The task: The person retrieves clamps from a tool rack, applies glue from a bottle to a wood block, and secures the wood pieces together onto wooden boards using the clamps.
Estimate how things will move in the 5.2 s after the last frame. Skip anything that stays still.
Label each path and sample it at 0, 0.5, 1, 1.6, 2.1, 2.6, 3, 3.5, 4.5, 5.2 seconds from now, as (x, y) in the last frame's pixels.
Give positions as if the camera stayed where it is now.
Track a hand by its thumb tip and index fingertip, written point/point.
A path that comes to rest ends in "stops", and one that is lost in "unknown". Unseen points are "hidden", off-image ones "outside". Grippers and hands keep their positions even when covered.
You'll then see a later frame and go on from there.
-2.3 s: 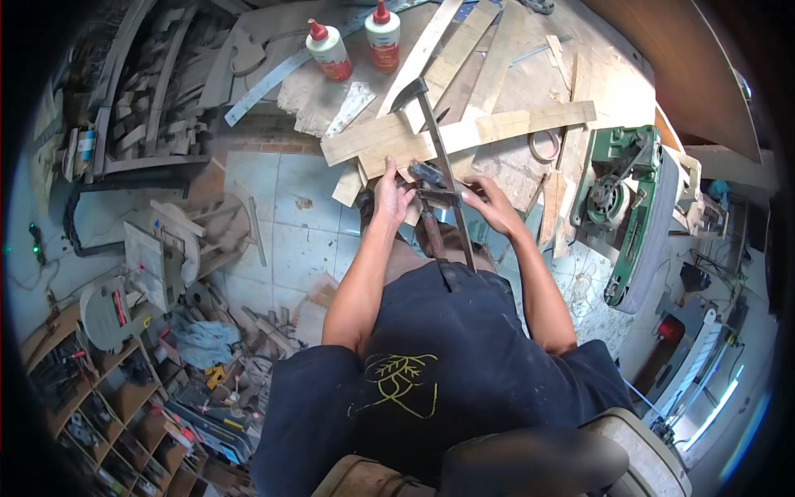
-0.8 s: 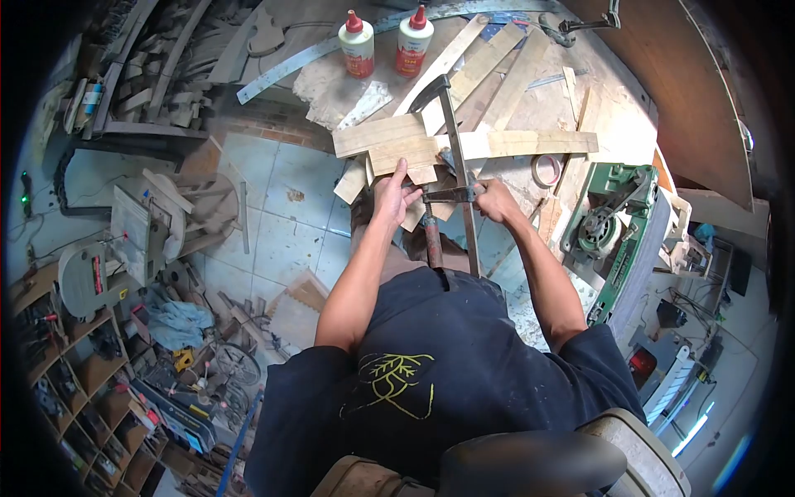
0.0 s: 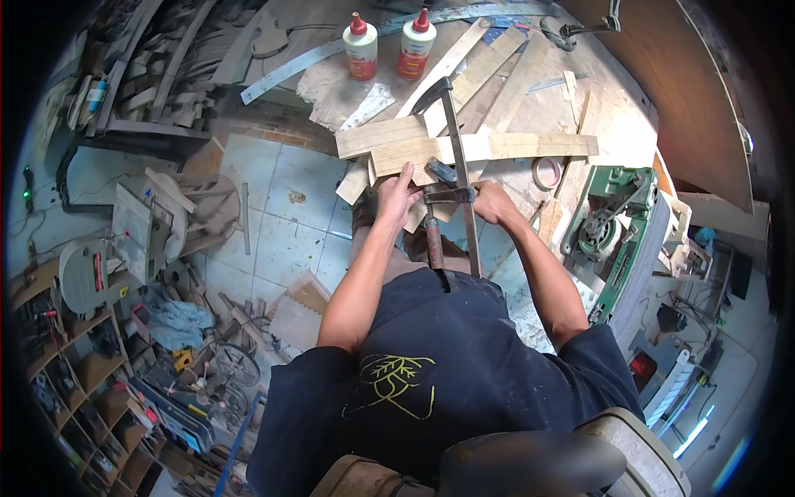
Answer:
hammer with orange and black handle: (455, 180) (454, 182) (453, 181) (483, 189) (471, 182) (450, 181) (457, 180) stops
left hand: (408, 162)/(419, 174) (407, 162)/(416, 171) (406, 164)/(416, 170) (407, 164)/(415, 169) (406, 163)/(414, 170) (406, 164)/(413, 170) (406, 163)/(412, 167) (415, 169)/(418, 174) (413, 184)/(417, 114) (406, 172)/(415, 111)
right hand: (468, 195)/(471, 197) (464, 203)/(472, 199) (465, 200)/(470, 200) (481, 202)/(490, 205) (480, 202)/(483, 200) (455, 203)/(465, 192) (496, 223)/(487, 226) (422, 232)/(433, 239) (430, 228)/(443, 233) (429, 224)/(438, 232)

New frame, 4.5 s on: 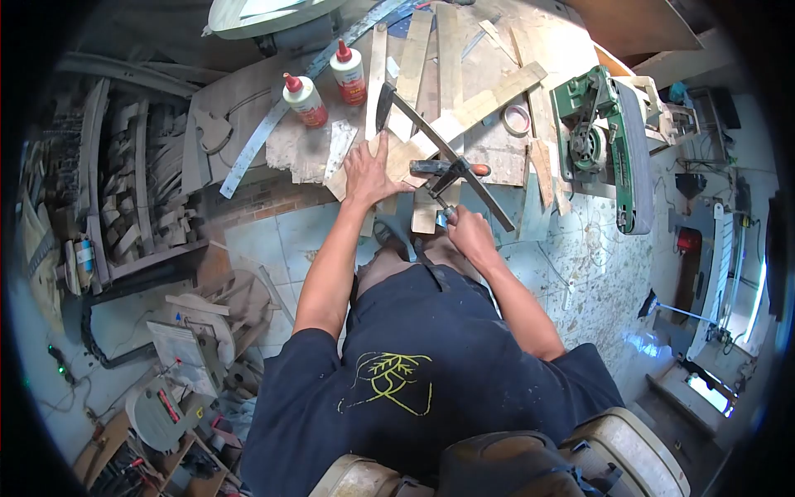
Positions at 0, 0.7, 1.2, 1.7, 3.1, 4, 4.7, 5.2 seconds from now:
long metal F-clamp: (447, 155) (448, 151) (449, 151) (459, 139) (466, 144) (446, 157) (432, 160) (427, 167)
left hand: (413, 192)/(383, 132) (401, 185)/(380, 130) (402, 184)/(381, 130) (403, 184)/(379, 131) (401, 91)/(400, 114) (381, 90)/(391, 103) (370, 93)/(381, 98) (364, 96)/(379, 102)
right hand: (446, 221)/(459, 219) (444, 218)/(454, 220) (457, 207)/(447, 223) (447, 220)/(460, 215) stops

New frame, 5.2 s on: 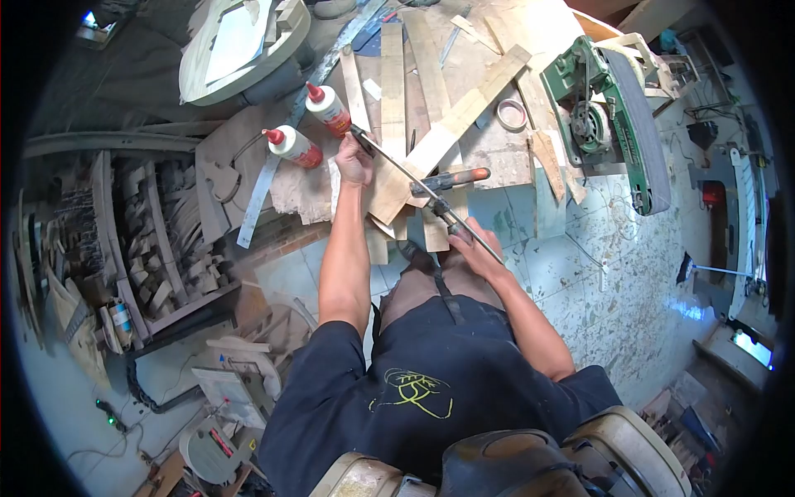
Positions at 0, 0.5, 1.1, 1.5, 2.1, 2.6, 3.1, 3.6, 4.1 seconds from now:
long metal F-clamp: (425, 189) (427, 191) (420, 191) (414, 193) (410, 205) (406, 214) (402, 216) stops
left hand: (346, 132)/(363, 134) (350, 131)/(365, 134) (339, 133)/(362, 139) (336, 137)/(360, 142) (339, 149)/(356, 147) (342, 159)/(355, 152) stops

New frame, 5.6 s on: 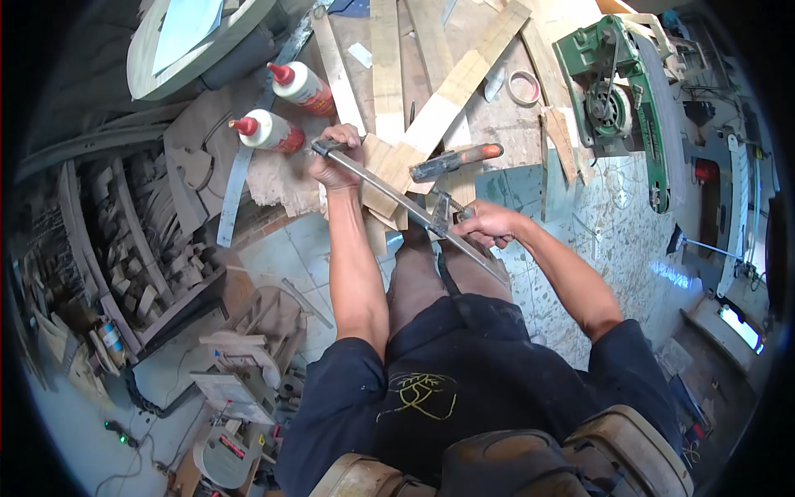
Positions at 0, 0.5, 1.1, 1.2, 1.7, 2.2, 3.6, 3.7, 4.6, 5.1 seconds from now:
long metal F-clamp: (407, 205) (411, 210) (411, 207) (410, 207) (389, 236) stops
left hand: (326, 153)/(342, 140) (408, 199)/(351, 161) (406, 192)/(352, 164) (406, 193)/(351, 162) (403, 197)/(347, 158) (403, 197)/(348, 158) (409, 193)/(350, 159) (408, 192)/(349, 159) (405, 199)/(349, 160) (402, 199)/(348, 159)
right hand: (458, 233)/(476, 229) (454, 224)/(470, 220) (457, 228)/(469, 234) (454, 224)/(473, 227) (454, 223)/(474, 218) (455, 218)/(457, 226) (460, 221)/(478, 219) (458, 222)/(477, 217) (422, 193)/(400, 143) (422, 193)/(399, 142)

